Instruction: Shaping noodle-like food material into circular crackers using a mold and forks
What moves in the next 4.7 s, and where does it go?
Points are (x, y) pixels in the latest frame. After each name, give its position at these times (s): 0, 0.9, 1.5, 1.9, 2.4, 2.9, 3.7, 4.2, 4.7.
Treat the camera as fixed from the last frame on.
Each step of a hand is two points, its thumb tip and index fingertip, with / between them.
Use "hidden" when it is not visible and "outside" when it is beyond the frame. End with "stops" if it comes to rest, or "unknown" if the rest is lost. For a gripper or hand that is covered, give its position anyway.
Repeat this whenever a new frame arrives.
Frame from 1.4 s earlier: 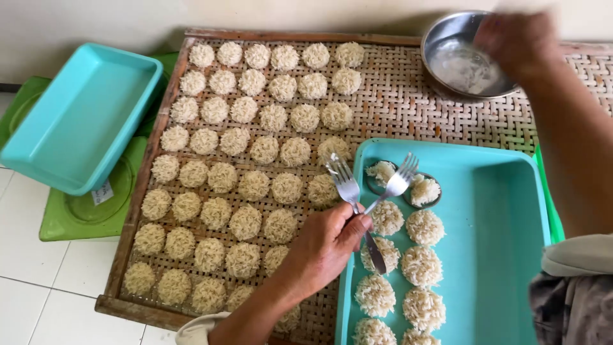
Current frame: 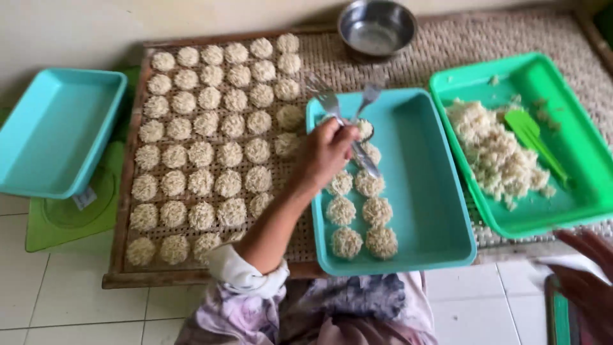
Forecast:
metal fork: (339, 119) (414, 105) (407, 108) (403, 102) (403, 107) (412, 109) (410, 109) (405, 105) (398, 103)
metal fork: (362, 105) (361, 124) (355, 129) (354, 122) (361, 123) (363, 123) (364, 124) (350, 121) (354, 123)
left hand: (359, 130)/(357, 144) (350, 134)/(358, 123) (344, 142)/(351, 134) (342, 133)/(348, 127) (350, 133)/(357, 127) (351, 135)/(359, 128) (351, 135)/(359, 128) (341, 134)/(348, 127) (344, 134)/(350, 127)
right hand: (534, 264)/(546, 205) (449, 88)/(445, 88) (430, 102)/(423, 101) (419, 103)/(413, 101) (419, 105)/(413, 105) (434, 101)/(428, 101) (437, 104)/(428, 105) (434, 100)/(426, 99) (417, 100)/(411, 100)

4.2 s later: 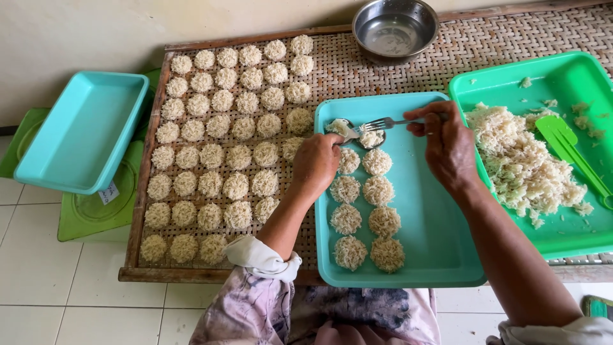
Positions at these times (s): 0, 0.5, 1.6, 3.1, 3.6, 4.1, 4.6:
metal fork: (400, 122) (393, 120) (412, 127) (401, 126) (404, 129) (399, 125) (400, 121)
metal fork: (347, 137) (351, 138) (360, 137) (349, 145) (356, 147) (351, 141) (351, 143)
right hand: (431, 116)/(422, 116) (412, 116)/(406, 116) (437, 119)/(429, 121) (426, 113)/(417, 116) (435, 112)/(425, 116) (426, 108)/(417, 113) (428, 108)/(416, 111)

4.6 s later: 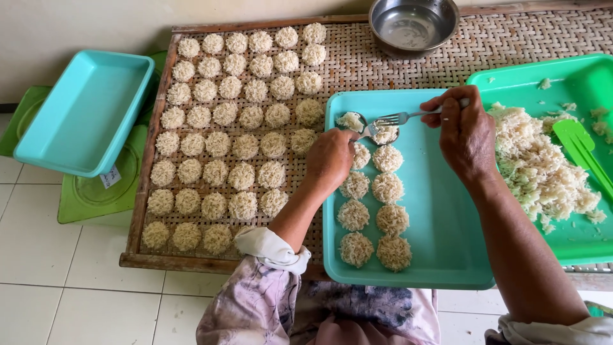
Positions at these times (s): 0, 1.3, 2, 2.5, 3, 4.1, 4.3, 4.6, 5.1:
metal fork: (417, 114) (427, 123) (432, 124) (432, 126) (390, 115) (392, 106) (396, 122) (383, 119) (377, 123)
metal fork: (363, 135) (364, 140) (374, 136) (363, 134) (334, 131) (335, 132) (334, 133) (341, 139) (345, 136)
left hand: (350, 146)/(358, 139) (349, 150)/(355, 141) (361, 144)/(366, 135) (349, 145)/(358, 136) (322, 146)/(330, 137) (325, 146)/(332, 138) (324, 147)/(332, 138) (329, 152)/(336, 143) (334, 149)/(340, 141)
right hand: (447, 102)/(434, 104) (461, 103)/(456, 106) (463, 112)/(459, 114) (466, 116)/(455, 116) (423, 102)/(413, 105) (421, 101)/(408, 102) (426, 104)/(415, 108) (416, 104)/(405, 107) (402, 114)/(395, 116)

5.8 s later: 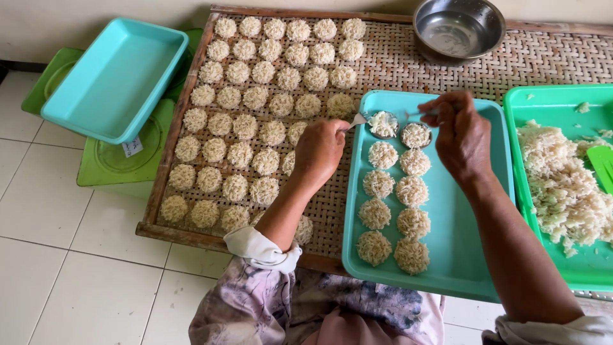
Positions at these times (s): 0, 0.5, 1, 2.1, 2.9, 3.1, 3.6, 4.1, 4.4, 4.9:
metal fork: (417, 114) (418, 108) (414, 117) (397, 108) (422, 111) (416, 112) (412, 114) (438, 120) (425, 123) (425, 119)
metal fork: (351, 125) (363, 129) (367, 129) (353, 122) (369, 132) (371, 130) (360, 128) (367, 135) (375, 138) (368, 133)
left hand: (338, 136)/(345, 127) (351, 141)/(356, 134) (355, 140)/(362, 133) (339, 134)/(344, 124) (357, 142)/(364, 134) (360, 140)/(367, 133) (346, 138)/(352, 131) (350, 143)/(358, 138) (359, 146)/(366, 139) (355, 143)/(359, 136)
right hand: (446, 102)/(435, 103) (448, 102)/(437, 102) (445, 105)/(434, 108) (423, 78)/(418, 85) (456, 91)/(444, 92) (450, 93)/(439, 95) (440, 99)/(430, 99) (468, 103)/(464, 106) (458, 104)/(454, 107) (456, 103)/(455, 106)

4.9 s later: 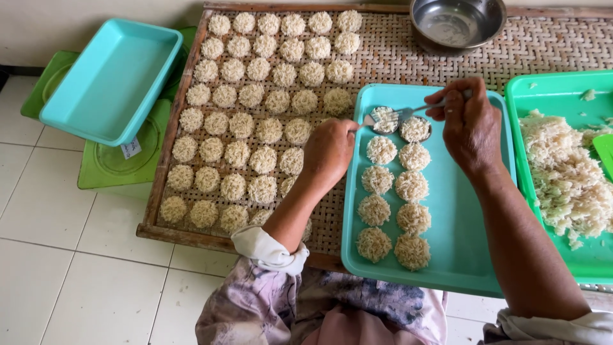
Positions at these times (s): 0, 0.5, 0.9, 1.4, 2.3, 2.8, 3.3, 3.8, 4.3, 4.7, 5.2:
metal fork: (419, 109) (410, 108) (401, 106) (421, 99) (427, 100) outside outside outside (491, 116) (482, 114) (465, 119)
metal fork: (362, 126) (362, 128) (360, 122) (364, 122) (364, 118) (493, 135) (540, 141) (560, 131) (414, 119) (397, 126) (406, 126)
left hand: (349, 136)/(353, 129) (351, 138)/(357, 134) (343, 131)/(351, 125) (351, 126)/(356, 125) (350, 129)/(358, 125) (471, 138)/(482, 130) (522, 147)/(529, 143) (540, 137)/(545, 126) (402, 124)/(411, 117) (383, 135)/(391, 129) (391, 134)/(401, 127)
right hand: (449, 91)/(449, 94) (442, 94)/(432, 95) (431, 86)/(422, 88) (453, 79)/(451, 81) (458, 87)/(445, 91) outside outside outside (556, 105)/(547, 107) (522, 108)/(514, 108) (500, 110)/(493, 110)

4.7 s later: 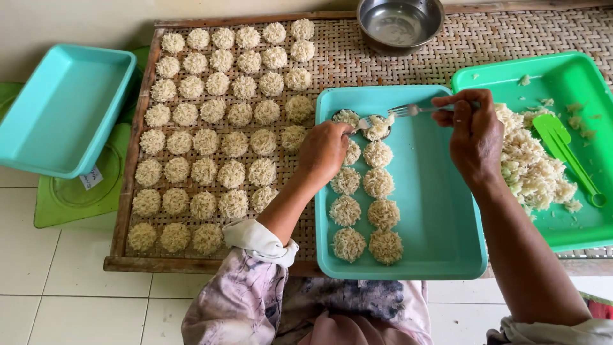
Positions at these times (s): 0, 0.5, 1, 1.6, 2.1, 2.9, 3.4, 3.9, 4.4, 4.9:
metal fork: (429, 109) (415, 115) (427, 112) (419, 119) (425, 111) (412, 118) (422, 120) (420, 114) (426, 112) (410, 125)
metal fork: (355, 127) (364, 126) (361, 130) (352, 135) (352, 125) (347, 135) (355, 139) (353, 132) (347, 135) (348, 139)
left hand: (343, 138)/(351, 131) (350, 136)/(360, 128) (347, 141)/(353, 129) (339, 147)/(345, 136) (340, 137)/(346, 127) (334, 148)/(338, 137) (343, 148)/(347, 139) (343, 142)/(347, 133) (336, 146)/(341, 135) (336, 151)/(339, 141)
right hand: (462, 100)/(455, 101) (445, 104)/(438, 104) (467, 97)/(463, 97) (453, 106)/(451, 107) (456, 100)/(454, 101) (442, 107)/(440, 105) (456, 111)/(453, 110) (451, 109)/(451, 106) (460, 107)/(457, 105) (441, 119)/(440, 116)

